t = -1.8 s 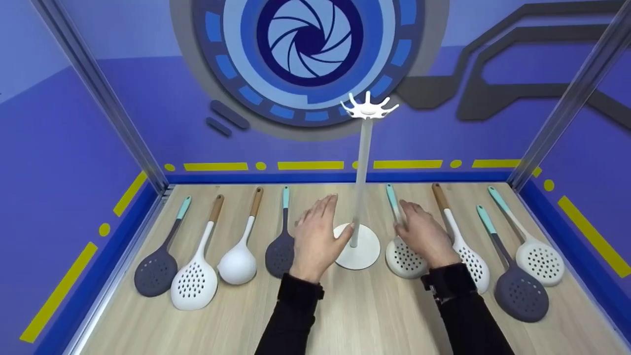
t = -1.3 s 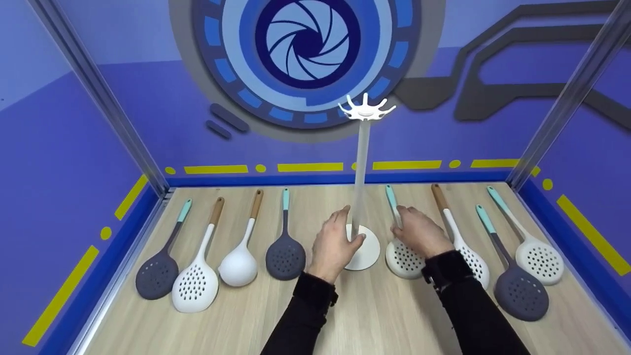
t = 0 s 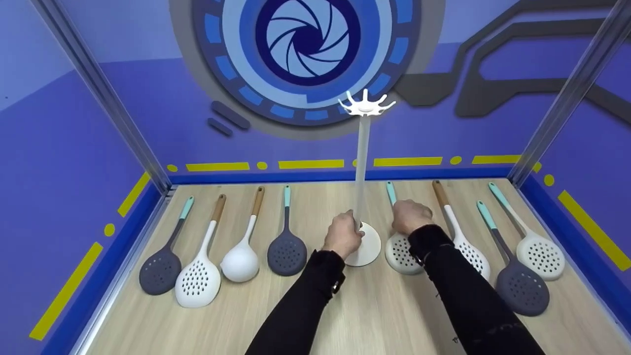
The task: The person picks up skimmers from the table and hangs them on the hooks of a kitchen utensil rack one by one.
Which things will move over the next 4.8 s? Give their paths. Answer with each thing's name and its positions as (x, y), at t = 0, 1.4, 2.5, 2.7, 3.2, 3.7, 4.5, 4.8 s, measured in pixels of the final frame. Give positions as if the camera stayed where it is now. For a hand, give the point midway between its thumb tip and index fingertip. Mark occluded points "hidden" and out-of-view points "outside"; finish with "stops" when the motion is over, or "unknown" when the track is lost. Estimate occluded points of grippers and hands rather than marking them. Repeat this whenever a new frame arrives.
cream skimmer with teal handle: (399, 238) (403, 220) (403, 186) (404, 184) (404, 177) (402, 168) (404, 158) (405, 155)
right hand: (404, 228) (404, 206) (404, 188) (403, 184) (403, 177) (402, 168) (404, 157) (406, 154)

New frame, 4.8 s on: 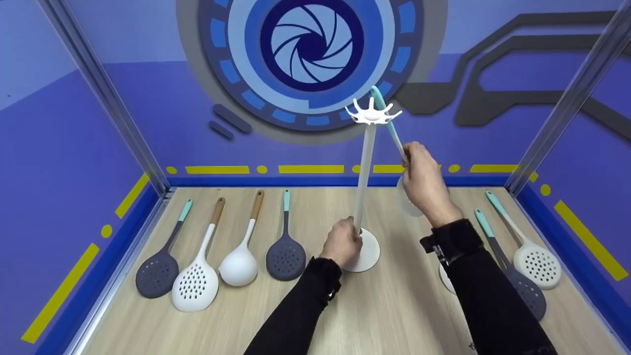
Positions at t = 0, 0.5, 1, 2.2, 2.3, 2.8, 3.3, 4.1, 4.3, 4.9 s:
cream skimmer with teal handle: (406, 162) (406, 159) (406, 159) (403, 164) (401, 165) (392, 171) (381, 175) (370, 178) (369, 178) (364, 180)
right hand: (407, 161) (407, 159) (407, 159) (404, 164) (402, 165) (393, 168) (383, 173) (371, 176) (371, 176) (378, 177)

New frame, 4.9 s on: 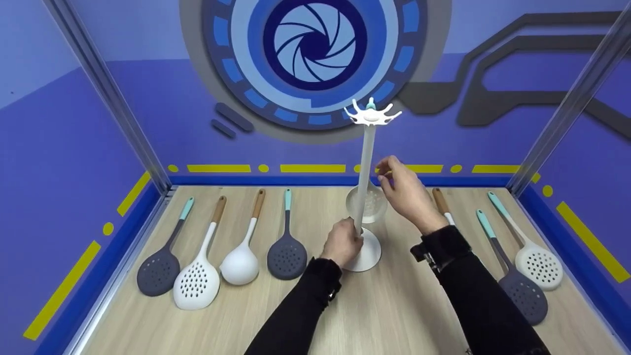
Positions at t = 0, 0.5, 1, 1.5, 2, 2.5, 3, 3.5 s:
white skimmer with wooden handle: (450, 218) (450, 218) (450, 218) (450, 218) (450, 218) (450, 218) (468, 243) (466, 243)
right hand: (380, 177) (394, 184) (409, 192) (422, 199) (434, 205) (441, 211) (443, 222) (445, 228)

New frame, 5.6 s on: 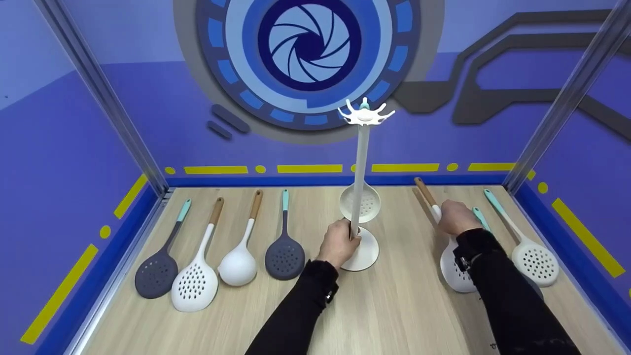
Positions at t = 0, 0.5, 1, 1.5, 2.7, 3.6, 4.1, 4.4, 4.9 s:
white skimmer with wooden handle: hidden (447, 231) (441, 221) (437, 209) (429, 196) (427, 188) (425, 182) (423, 179) (422, 174)

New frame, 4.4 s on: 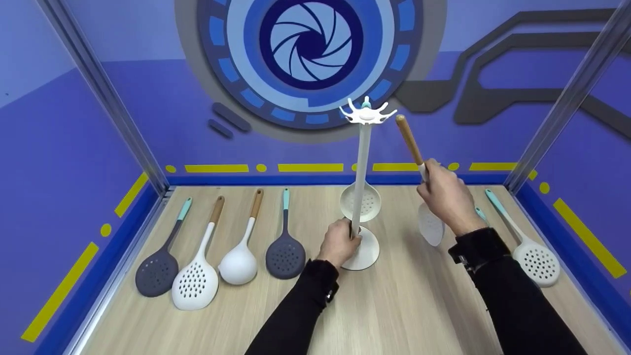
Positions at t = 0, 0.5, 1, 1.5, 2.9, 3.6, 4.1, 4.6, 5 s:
white skimmer with wooden handle: (425, 178) (423, 173) (420, 168) (419, 164) (414, 161) (412, 162) (409, 164) (405, 166) (400, 168)
right hand: (425, 180) (423, 175) (421, 171) (419, 167) (416, 163) (412, 164) (409, 166) (406, 170) (402, 174)

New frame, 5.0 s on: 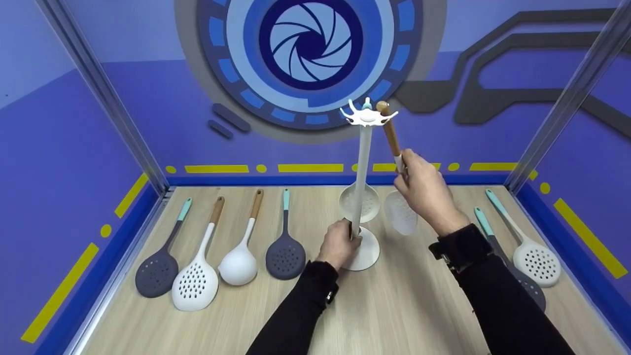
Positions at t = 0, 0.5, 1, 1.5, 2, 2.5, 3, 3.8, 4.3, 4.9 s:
white skimmer with wooden handle: (400, 169) (395, 170) (389, 170) (386, 170) stops
right hand: (402, 175) (395, 175) (390, 173) (386, 176) (384, 180) (389, 184) (398, 189) (416, 199) (432, 204) (448, 209)

